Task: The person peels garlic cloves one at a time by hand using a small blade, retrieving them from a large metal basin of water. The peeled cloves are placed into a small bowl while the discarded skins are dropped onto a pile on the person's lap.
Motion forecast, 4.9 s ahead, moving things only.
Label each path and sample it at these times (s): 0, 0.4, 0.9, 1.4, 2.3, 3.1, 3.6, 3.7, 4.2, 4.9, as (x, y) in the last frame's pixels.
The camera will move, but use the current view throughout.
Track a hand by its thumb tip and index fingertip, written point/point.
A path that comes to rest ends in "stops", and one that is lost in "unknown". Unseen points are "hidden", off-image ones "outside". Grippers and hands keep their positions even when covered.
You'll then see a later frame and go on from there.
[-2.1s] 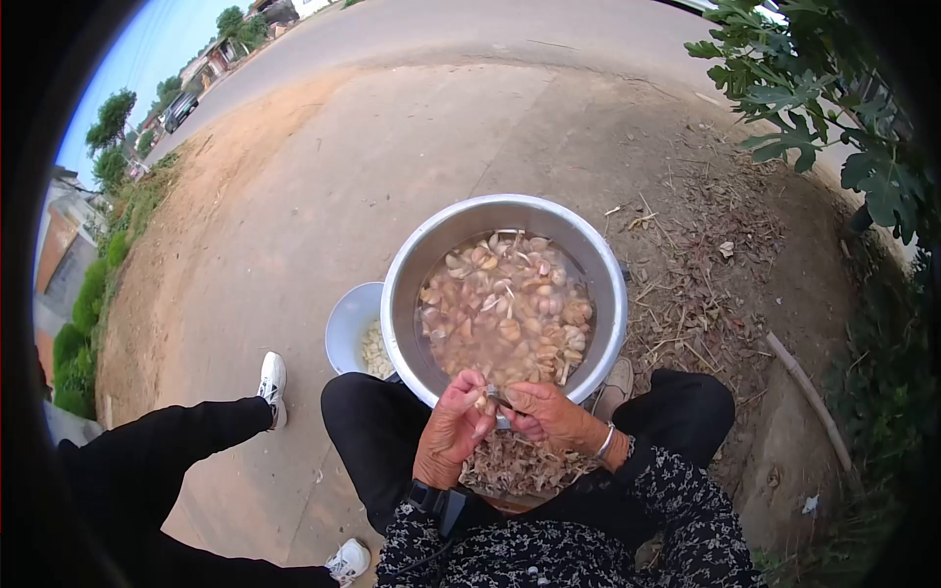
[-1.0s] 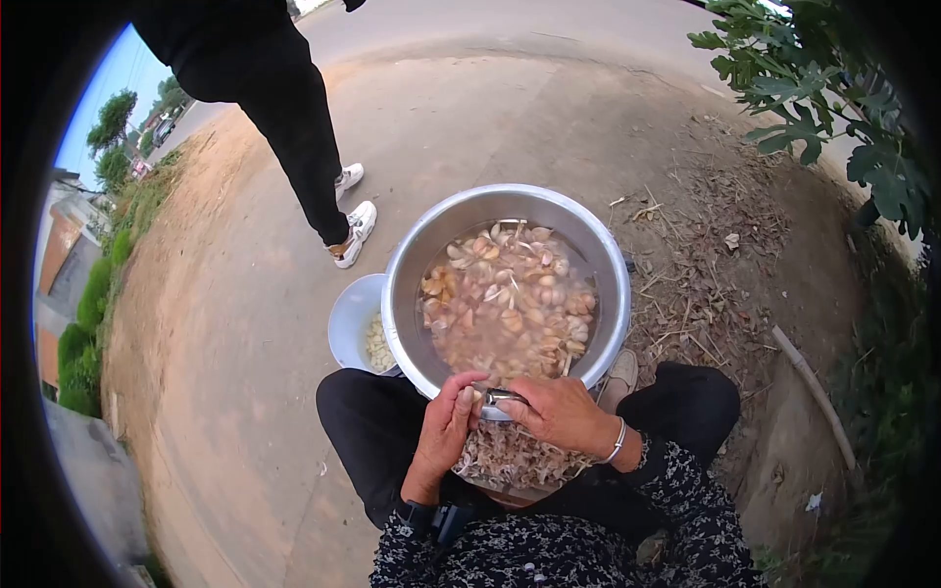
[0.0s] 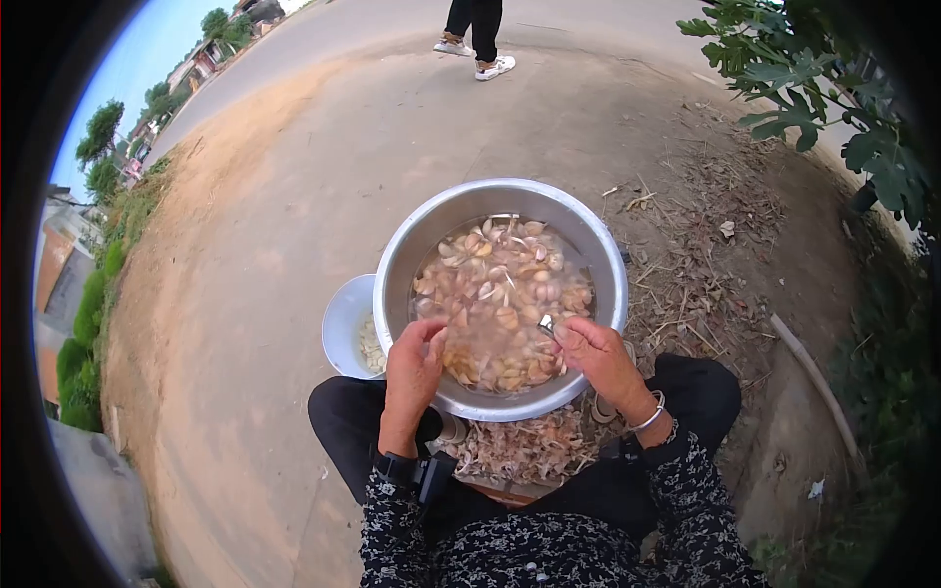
small metal blade tool: (547, 325) (565, 314) (543, 351) (519, 379) (513, 384) (497, 417) (500, 413) (501, 415) (515, 442) (532, 401)
garlic clove: hidden hidden (510, 354) (505, 379) (500, 384) (475, 417) (482, 412) (477, 409) (428, 405) hidden
left hand: (443, 333)/(439, 323) (543, 363)/(546, 353) (503, 339)/(511, 340) (502, 370)/(499, 368) (498, 373)/(505, 373) (463, 405)/(475, 404) (483, 407)/(503, 404) (483, 406)/(499, 404) (413, 395)/(438, 401) (510, 372)/(512, 365)
right hand: (554, 336)/(551, 348) (576, 320)/(569, 340) (552, 357)/(564, 360) (528, 381)/(540, 379) (517, 387)/(515, 383) (509, 425)/(522, 417) (511, 417)/(507, 413) (512, 417)/(512, 412) (523, 436)/(529, 454) (545, 407)/(551, 407)

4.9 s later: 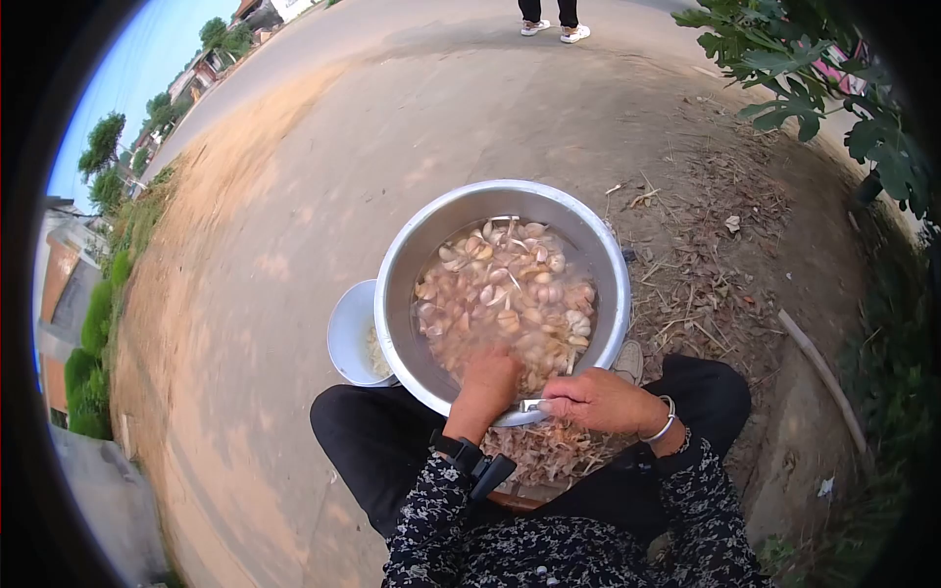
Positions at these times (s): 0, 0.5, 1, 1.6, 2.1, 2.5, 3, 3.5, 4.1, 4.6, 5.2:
small metal blade tool: (532, 406) (540, 376) (518, 395) (517, 394) (522, 384) (513, 397) (514, 402) (520, 394) (507, 440) (506, 406) (511, 402)
garlic clove: hidden (511, 379) (501, 392) (501, 391) (488, 384) (497, 397) (498, 401) (506, 395) (478, 395) (488, 400) (495, 404)
left hand: (512, 376)/(515, 368) (508, 389)/(516, 369) (497, 398)/(514, 381) (495, 388)/(500, 384) (487, 375)/(506, 363) (484, 380)/(495, 389) (490, 382)/(496, 394) (499, 386)/(513, 395) (462, 382)/(477, 386) (473, 391)/(483, 386) (482, 390)/(495, 393)
right hand: (544, 412)/(551, 411) (550, 384)/(560, 378) (532, 396)/(530, 407) (530, 397)/(529, 394) (536, 389)/(546, 388) (529, 403)/(535, 396) (529, 407)/(539, 401) (530, 399)/(533, 397) (519, 442)/(527, 434) (519, 413)/(526, 405) (526, 408)/(526, 410)

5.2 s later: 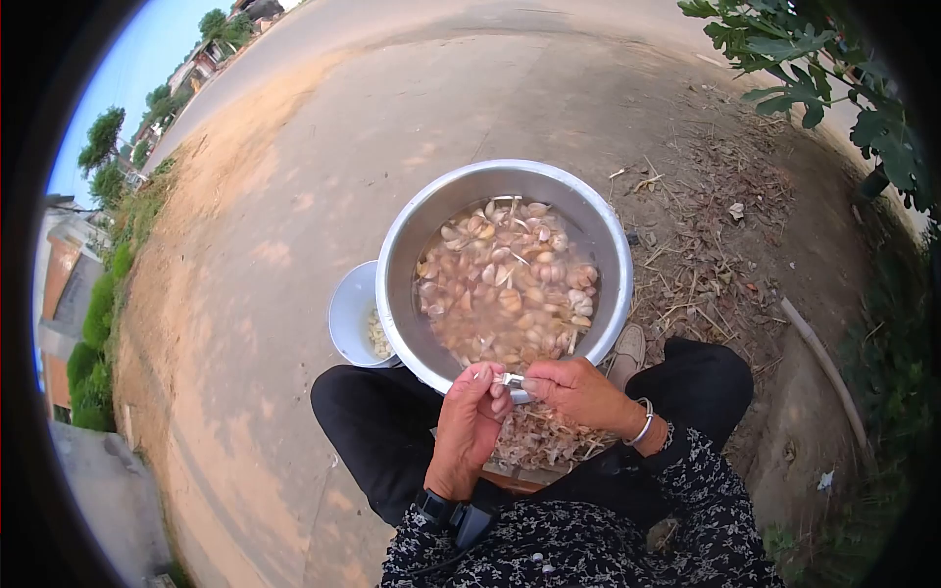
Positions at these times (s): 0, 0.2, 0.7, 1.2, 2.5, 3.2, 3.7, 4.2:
small metal blade tool: (512, 379) (518, 388) (523, 444) (558, 350) (526, 359) (525, 359) (521, 372) (517, 377)
garlic clove: (496, 381) (457, 368) hidden hidden hidden hidden hidden hidden
left hand: (483, 366)/(496, 370) (442, 359)/(466, 362) (461, 331)/(461, 325) (506, 363)/(503, 361) (497, 347)/(505, 346) (498, 357)/(505, 354) (503, 358)/(495, 354) (496, 354)/(508, 355)
right hand: (527, 385)/(527, 387) (533, 392)/(539, 407) (534, 445)/(539, 437) (570, 356)/(580, 359) (534, 367)/(548, 362) (539, 366)/(552, 363) (534, 379)/(546, 374) (533, 380)/(535, 377)

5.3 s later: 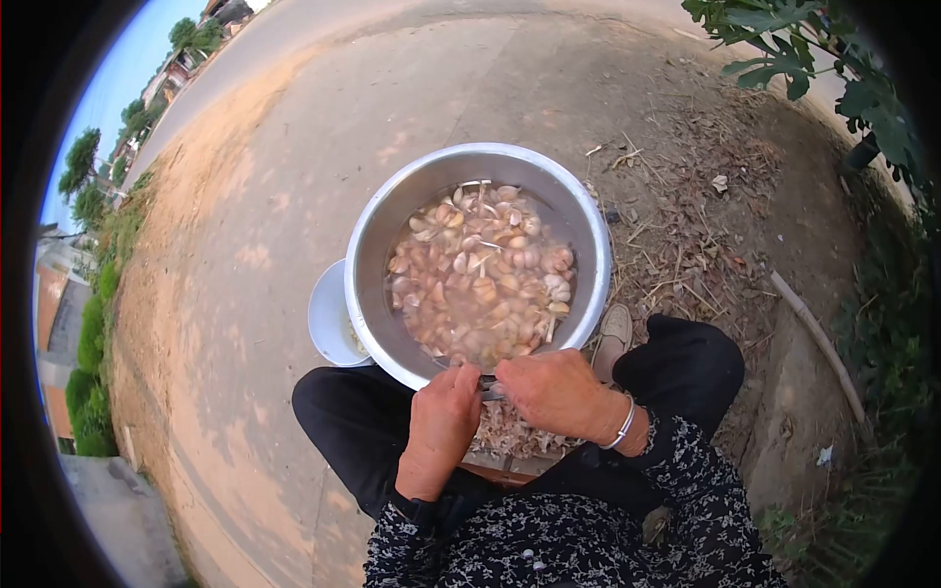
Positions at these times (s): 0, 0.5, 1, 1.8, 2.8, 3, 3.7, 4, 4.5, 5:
small metal blade tool: (490, 387) (497, 379) (488, 379) (485, 393) (481, 379) (487, 359) (509, 380) (519, 355) (526, 341) (523, 330)
left hand: (469, 386)/(478, 369) (462, 385)/(464, 366) (469, 391)/(467, 375) (442, 379)/(443, 367) (440, 386)/(451, 369) (435, 387)/(450, 366) (469, 354)/(467, 352) (477, 358)/(479, 351) (474, 333)/(478, 330) (489, 328)/(488, 320)
right hand: (504, 388)/(515, 382) (508, 381)/(515, 385) (498, 388)/(515, 379) (498, 396)/(507, 391) (497, 383)/(501, 378) (505, 373)/(506, 370) (512, 389)/(531, 382) (522, 364)/(541, 361) (527, 348)/(543, 345) (525, 339)/(541, 336)

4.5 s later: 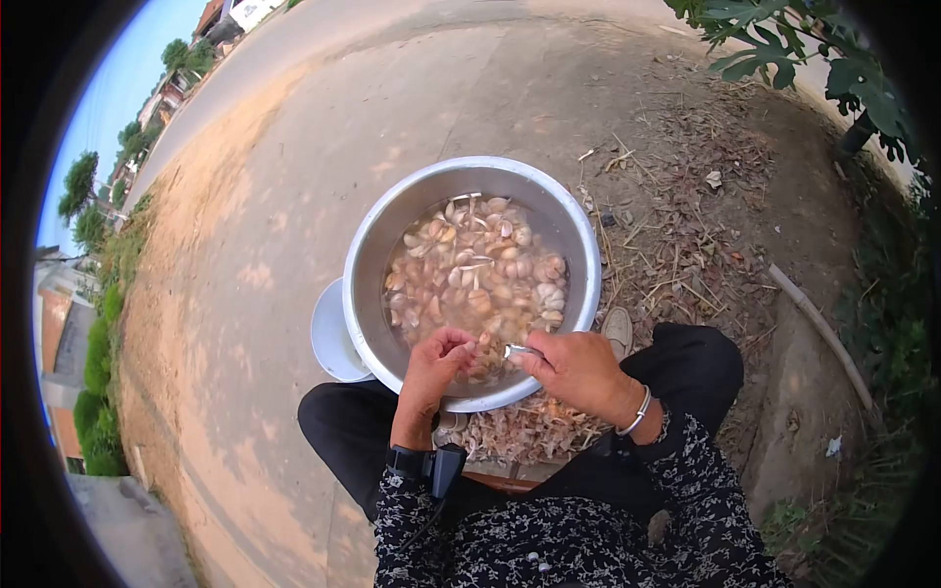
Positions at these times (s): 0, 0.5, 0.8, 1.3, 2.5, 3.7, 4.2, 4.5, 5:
small metal blade tool: (518, 351) (515, 340) (514, 350) (497, 381) (492, 391) (484, 387) (485, 390) (483, 394) (488, 399)
garlic clove: hidden hidden (483, 360) hidden (473, 394) (454, 390) (460, 391) (462, 392) (420, 390)
left hand: (469, 345)/(472, 342) (485, 339)/(484, 331) (482, 355)/(477, 343) (477, 388)/(468, 375) (472, 402)/(469, 383) (443, 392)/(445, 377) (448, 396)/(455, 379) (450, 393)/(461, 379) (401, 387)/(431, 382)
right hand: (519, 359)/(535, 354) (516, 349)/(533, 346) (516, 359)/(536, 353) (505, 384)/(522, 377) (499, 397)/(516, 387) (494, 398)/(504, 388) (494, 400)/(511, 393) (494, 401)/(508, 397) (505, 402)/(503, 404)

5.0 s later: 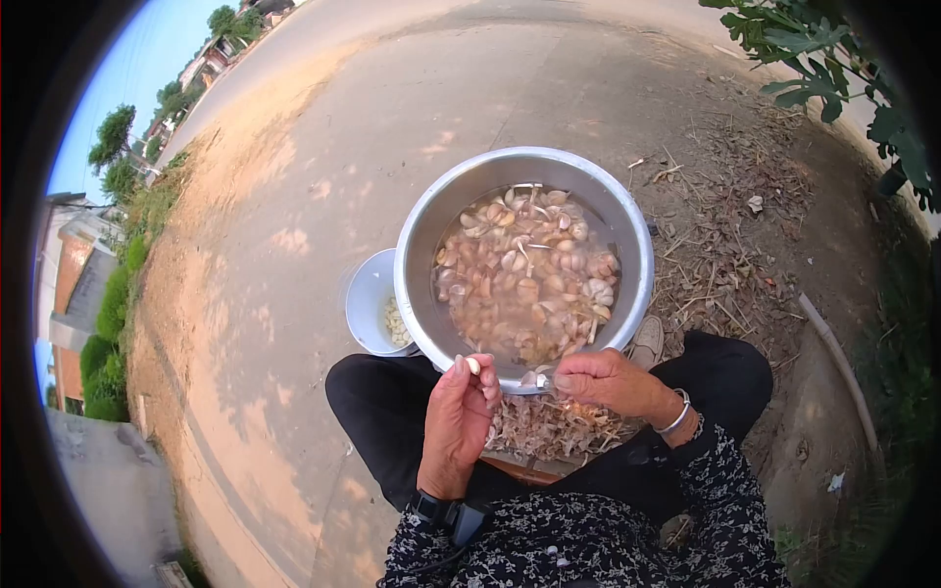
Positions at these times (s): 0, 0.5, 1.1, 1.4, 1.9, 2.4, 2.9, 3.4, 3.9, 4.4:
small metal blade tool: (541, 381) (552, 404) (571, 354) (552, 360) (551, 359) (545, 391) (530, 401) (537, 389) (536, 392) (537, 373)
garlic clove: hidden hidden (535, 354) (526, 357) (527, 364) (528, 393) (498, 379) (495, 380) (493, 382) (502, 379)
left hand: (456, 359)/(486, 358) (484, 331)/(483, 326) (534, 348)/(533, 338) (522, 350)/(525, 344) (530, 369)/(520, 354) (525, 403)/(519, 386) (503, 379)/(505, 367) (515, 404)/(521, 378) (494, 384)/(492, 367) (498, 385)/(490, 367)
right hand: (559, 385)/(554, 387) (552, 409)/(564, 396) (572, 363)/(590, 360) (555, 371)/(573, 365) (556, 368)/(575, 361) (551, 396)/(559, 391) (543, 406)/(557, 399) (549, 401)/(565, 394) (549, 398)/(558, 392) (543, 385)/(553, 377)

